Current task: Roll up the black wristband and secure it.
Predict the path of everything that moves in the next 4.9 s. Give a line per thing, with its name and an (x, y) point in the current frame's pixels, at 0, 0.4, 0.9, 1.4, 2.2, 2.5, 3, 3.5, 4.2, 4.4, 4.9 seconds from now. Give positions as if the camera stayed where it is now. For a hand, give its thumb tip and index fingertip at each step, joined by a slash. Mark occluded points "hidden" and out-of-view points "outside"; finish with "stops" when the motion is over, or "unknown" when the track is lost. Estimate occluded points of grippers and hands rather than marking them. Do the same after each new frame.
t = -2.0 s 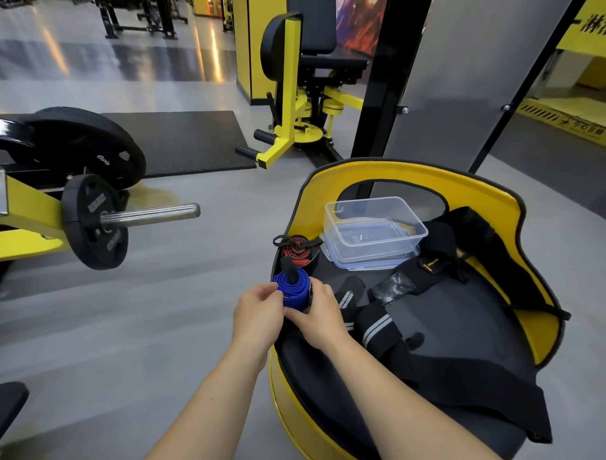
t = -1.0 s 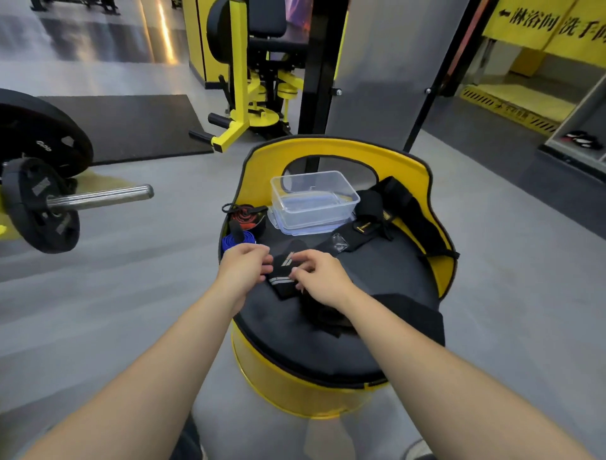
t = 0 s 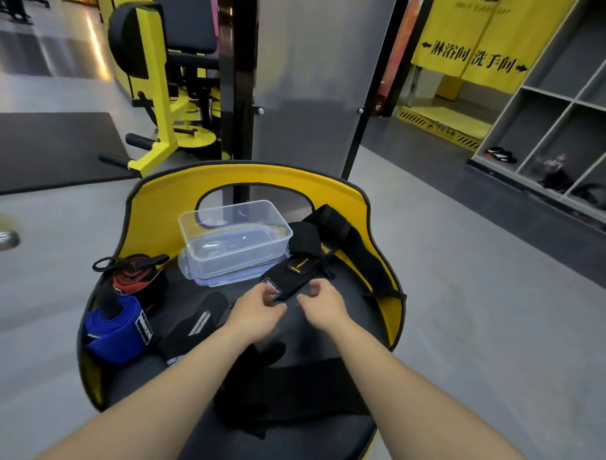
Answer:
black wristband with yellow logo: (298, 266) (292, 268) (308, 259) (346, 138) (401, 62) (341, 127) (278, 272) (250, 212) hidden hidden hidden
left hand: (285, 305)/(277, 290) (290, 295)/(278, 266) (300, 308)/(291, 275) (346, 166)/(320, 124) outside/(330, 394) outside/(309, 419) unknown
right hand: (300, 294)/(310, 280) (303, 256)/(320, 224) (328, 228)/(321, 230) (418, 75)/(394, 55) unknown

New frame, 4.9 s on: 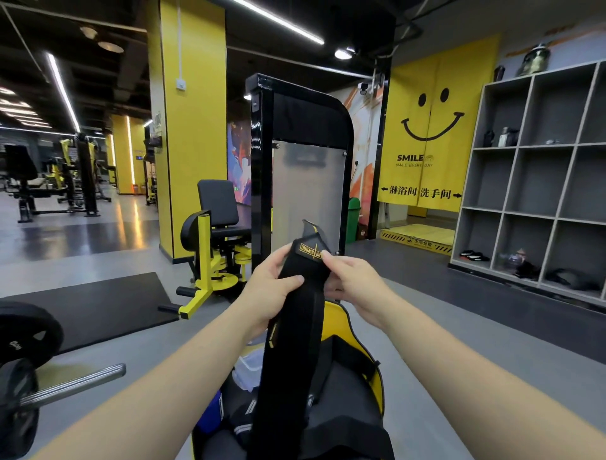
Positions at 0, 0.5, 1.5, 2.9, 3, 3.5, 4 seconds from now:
black wristband with yellow logo: (293, 341) (304, 338) (287, 384) (281, 350) (273, 346) (256, 338) (268, 341)
black wristband with yellow logo: (346, 356) (346, 356) (321, 361) (336, 313) (339, 315) (318, 309) (314, 334)
left hand: (301, 279)/(305, 244) (296, 281)/(289, 267) (279, 355)/(282, 351) (259, 281)/(252, 275) (248, 273)/(244, 267) (250, 269)/(246, 259) (260, 268)/(249, 256)
right hand: (322, 255)/(312, 265) (308, 278)/(305, 275) (311, 386)/(318, 379) (334, 283)/(347, 288) (334, 284)/(347, 290) (313, 244)/(317, 265) (317, 245)/(305, 243)

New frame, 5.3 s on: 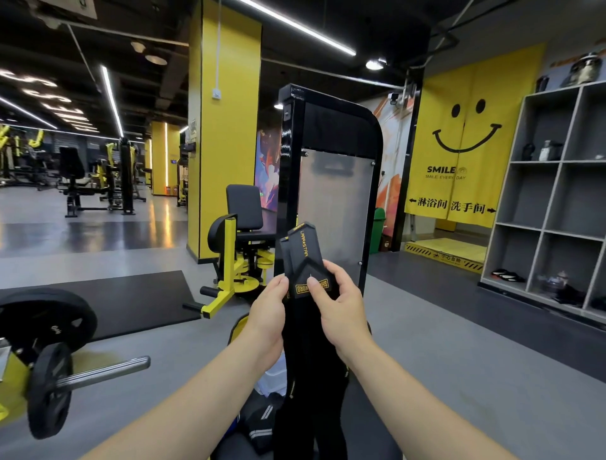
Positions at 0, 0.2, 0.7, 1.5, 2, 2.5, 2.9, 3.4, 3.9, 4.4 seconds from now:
black wristband with yellow logo: (299, 356) (305, 355) (297, 355) (310, 376) (311, 362) (311, 353) (308, 323) (313, 351) (322, 350) (326, 368)
black wristband with yellow logo: (324, 365) (318, 359) (305, 355) (317, 376) (319, 363) (317, 363) (313, 326) (316, 353) (325, 352) (327, 369)
left hand: (286, 278)/(294, 270) (287, 274)/(300, 271) (294, 273)/(294, 264) (291, 269)/(295, 267) (310, 264)/(308, 267) (324, 273)/(326, 279) (298, 260)/(330, 277) (295, 272)/(316, 283) (309, 301)/(307, 295) (320, 317)/(305, 296)
right hand: (311, 278)/(320, 258) (310, 277)/(319, 256) (304, 277)/(312, 250) (309, 275)/(316, 253) (317, 279)/(319, 272) (309, 300)/(307, 269) (310, 323)/(324, 308) (314, 352)/(311, 343) (330, 356)/(326, 347) (328, 368)/(326, 363)

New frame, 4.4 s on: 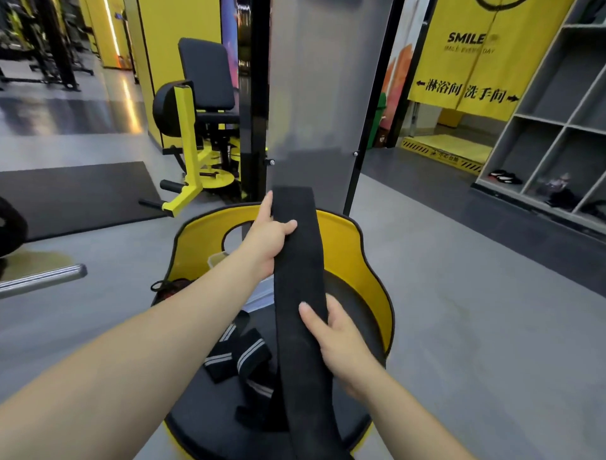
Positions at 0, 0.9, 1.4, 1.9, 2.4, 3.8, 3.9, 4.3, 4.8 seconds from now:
black wristband with yellow logo: (300, 299) (296, 311) (284, 332) (291, 354) (289, 353) (296, 352) (296, 351) (296, 352) (294, 360)
black wristband with yellow logo: (302, 301) (296, 313) (285, 335) (292, 356) (290, 356) (297, 354) (297, 353) (296, 354) (295, 362)
left hand: (294, 226)/(274, 194) (287, 332)/(291, 330) (282, 372)/(287, 380) (285, 437)/(282, 429) (280, 438)/(274, 439) (288, 439)/(290, 439) (290, 433)/(292, 436) (288, 427)/(285, 427) (287, 437)/(273, 433)
right hand: (301, 304)/(300, 294) (297, 335)/(297, 329) (293, 397)/(290, 397) (300, 438)/(304, 421) (292, 454)/(290, 443) (298, 439)/(297, 438) (303, 435)/(301, 438) (306, 430)/(311, 435) (304, 422)/(310, 438)

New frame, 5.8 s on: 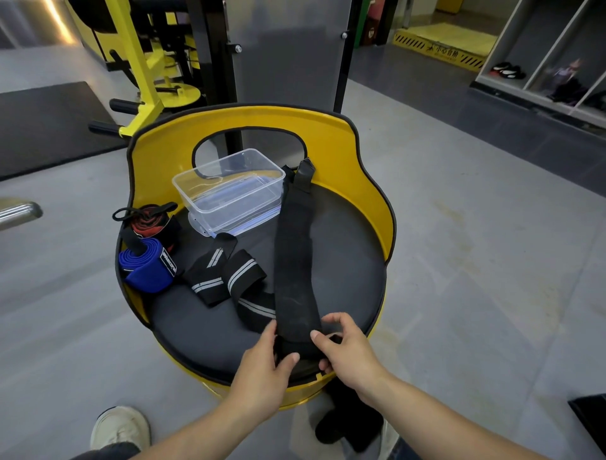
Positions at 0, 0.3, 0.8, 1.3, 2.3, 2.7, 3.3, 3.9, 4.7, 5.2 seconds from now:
black wristband with yellow logo: (294, 277) (296, 279) (293, 278) (295, 277) (295, 277) (298, 277) (300, 276) (309, 279) stops
black wristband with yellow logo: (295, 279) (297, 280) (294, 280) (296, 279) (296, 279) (299, 279) (301, 277) (310, 281) stops
left hand: (295, 354)/(285, 317) (293, 352)/(275, 318) (289, 334)/(294, 326) (289, 324)/(289, 322) (289, 318)/(293, 311) (300, 332)/(285, 300) (299, 316)/(299, 315) (295, 310)/(283, 295) (309, 320)/(294, 289) (304, 300)/(301, 304)
right hand: (313, 330)/(319, 322) (312, 330)/(318, 319) (303, 328)/(308, 334) (303, 318)/(311, 329) (313, 317)/(308, 318) (315, 305)/(312, 318) (312, 304)/(310, 310) (317, 299)/(323, 302) (320, 295)/(319, 307) (318, 296)/(320, 298)

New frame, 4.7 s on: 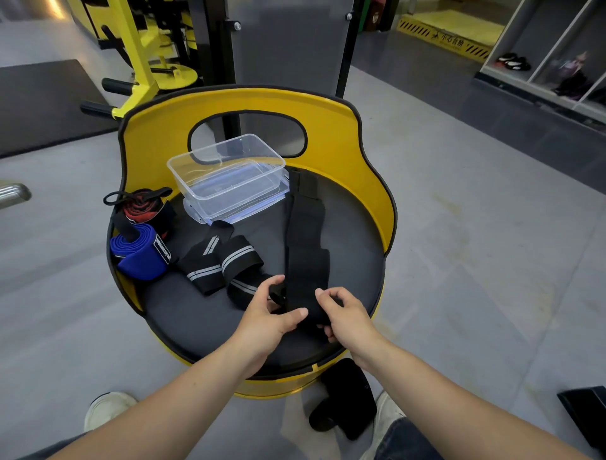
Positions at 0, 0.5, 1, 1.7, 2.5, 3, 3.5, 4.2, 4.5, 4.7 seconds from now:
black wristband with yellow logo: (306, 270) (304, 272) (305, 276) (307, 278) (316, 286) (309, 286) (308, 288) (315, 287) stops
black wristband with yellow logo: (307, 272) (305, 274) (306, 278) (308, 280) (317, 288) (310, 287) (309, 290) (316, 289) stops
left hand: (307, 311)/(292, 280) (302, 291)/(298, 295) (300, 288)/(292, 289) (314, 311)/(302, 291) (315, 333)/(311, 300) (305, 333)/(300, 311) (304, 329)/(297, 310) (316, 312)/(306, 303) (314, 308)/(306, 298) (315, 306)/(310, 301)
right hand: (318, 286)/(317, 298) (316, 287)/(318, 289) (313, 295)/(319, 289) (313, 287)/(322, 295) (325, 262)/(325, 261) (322, 240)/(319, 230) (322, 270)/(333, 277) (324, 299)/(318, 309) (327, 284)/(318, 302) (335, 284)/(326, 297)

